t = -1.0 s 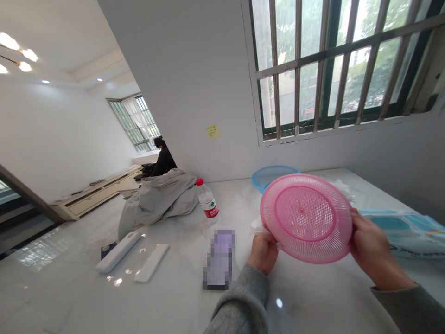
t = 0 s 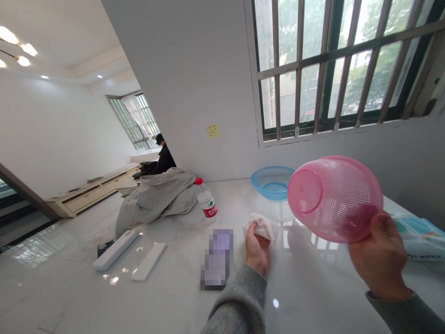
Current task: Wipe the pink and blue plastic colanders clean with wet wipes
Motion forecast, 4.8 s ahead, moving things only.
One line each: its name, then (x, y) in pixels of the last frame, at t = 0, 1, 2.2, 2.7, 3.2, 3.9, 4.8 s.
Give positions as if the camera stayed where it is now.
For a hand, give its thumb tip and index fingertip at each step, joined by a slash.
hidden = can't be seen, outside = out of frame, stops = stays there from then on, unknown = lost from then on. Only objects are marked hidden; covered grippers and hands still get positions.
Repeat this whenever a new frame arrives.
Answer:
pink plastic colander: (335, 199) (293, 227) (275, 196) stops
blue plastic colander: (275, 182) (275, 182) (275, 180) (265, 170) (270, 177) (280, 192) (303, 182)
white wet wipe: (261, 227) (244, 226) (253, 229) (250, 231) (247, 232) hidden (267, 223)
left hand: (257, 221)/(258, 219) (245, 223)/(250, 225) (249, 226)/(254, 226) unknown
right hand: (374, 213)/(363, 213) (311, 253)/(296, 241) (260, 196)/(262, 190) (272, 186)/(269, 186) unknown

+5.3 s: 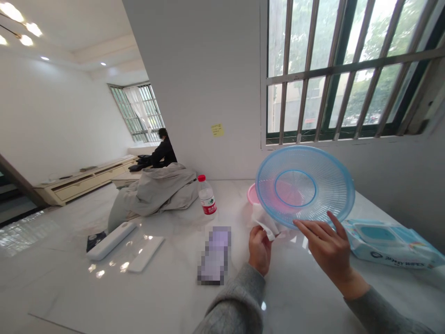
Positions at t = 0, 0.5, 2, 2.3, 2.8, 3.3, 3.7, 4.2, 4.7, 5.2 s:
blue plastic colander: (305, 188) (305, 188) (294, 210) (297, 210) (292, 206) (290, 208) (295, 210) (298, 210) (309, 214) (301, 215)
white wet wipe: (266, 221) (267, 230) (261, 225) (270, 229) (265, 225) (266, 228) (260, 227) (270, 228) (263, 228) (257, 225)
left hand: (268, 229)/(268, 228) (280, 229)/(275, 221) (265, 220)/(262, 219) (275, 225)/(273, 225) (267, 222)/(264, 219) (270, 223)/(267, 221) (268, 222)/(263, 220) (276, 225)/(272, 223) (275, 227)/(272, 228) (270, 225)/(262, 219)
right hand: (314, 229)/(293, 222) (313, 230)/(292, 223) (316, 220)/(312, 209) (311, 222)/(309, 211) (323, 218)/(320, 210) (306, 226)/(301, 215) (324, 219)/(322, 208) (326, 222)/(317, 208) (338, 214)/(333, 207) (334, 217)/(329, 210)

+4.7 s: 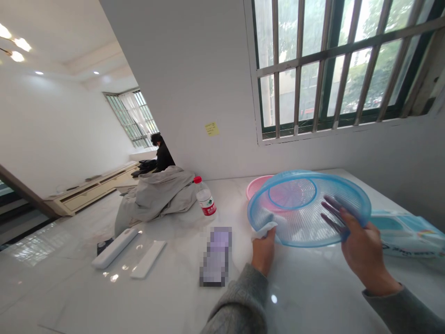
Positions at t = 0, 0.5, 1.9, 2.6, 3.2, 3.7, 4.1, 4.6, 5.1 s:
blue plastic colander: (309, 209) (300, 210) (328, 195) (303, 201) (297, 206) (299, 204) (301, 207) (292, 205) (289, 203)
left hand: (275, 224)/(273, 225) (270, 222)/(261, 217) (270, 225)/(272, 229) (267, 218)/(267, 216) (270, 220)/(270, 219) unknown
right hand: (339, 207)/(333, 200) (334, 211)/(330, 203) (357, 207)/(353, 197) (329, 211)/(328, 200) (321, 218)/(320, 202) (323, 216)/(321, 201) (331, 210)/(326, 210) (314, 216)/(310, 206) (317, 215)/(312, 207)

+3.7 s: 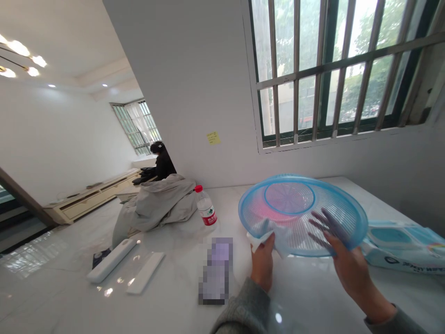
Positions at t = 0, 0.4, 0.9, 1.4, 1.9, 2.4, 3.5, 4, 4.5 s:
blue plastic colander: (302, 214) (304, 218) (295, 215) (292, 213) (301, 216) (293, 215) (325, 210) (305, 219) (312, 220)
white wet wipe: (265, 234) (262, 233) (268, 237) (268, 236) (271, 239) (272, 241) (262, 241) (270, 243) (259, 243)
right hand: (328, 228)/(324, 211) (336, 221)/(330, 221) (319, 227)/(313, 217) (321, 227)/(316, 218) (328, 225)/(327, 215) (322, 228)/(317, 216) (356, 218)/(352, 210) (335, 219)/(333, 212) (339, 220)/(337, 214)

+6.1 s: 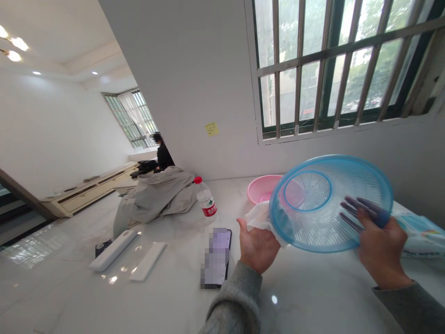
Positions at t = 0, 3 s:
blue plastic colander: (330, 203) (330, 285)
white wet wipe: (263, 221) (283, 221)
left hand: (243, 213)/(271, 205) (295, 242)/(296, 236)
right hand: (354, 205)/(358, 200) (311, 240)/(306, 232)

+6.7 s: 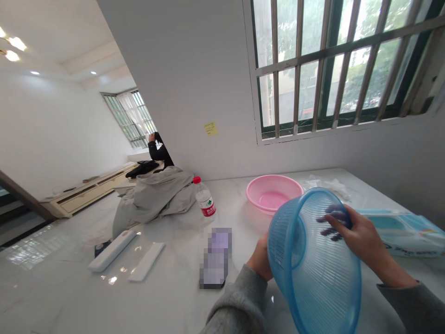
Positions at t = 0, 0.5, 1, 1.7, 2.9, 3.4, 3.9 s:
blue plastic colander: (315, 260) (312, 260) (321, 241) hidden (311, 257) stops
white wet wipe: hidden (268, 218) (270, 219) (283, 229) hidden hidden hidden
left hand: (292, 238)/(291, 233) (286, 228)/(286, 228) (275, 222)/(281, 224) (297, 236)/(303, 251) (257, 213)/(285, 216) (289, 227)/(286, 222) (289, 228)/(287, 224)
right hand: (323, 214)/(327, 212) (321, 216)/(325, 214) (334, 207)/(340, 207) unknown

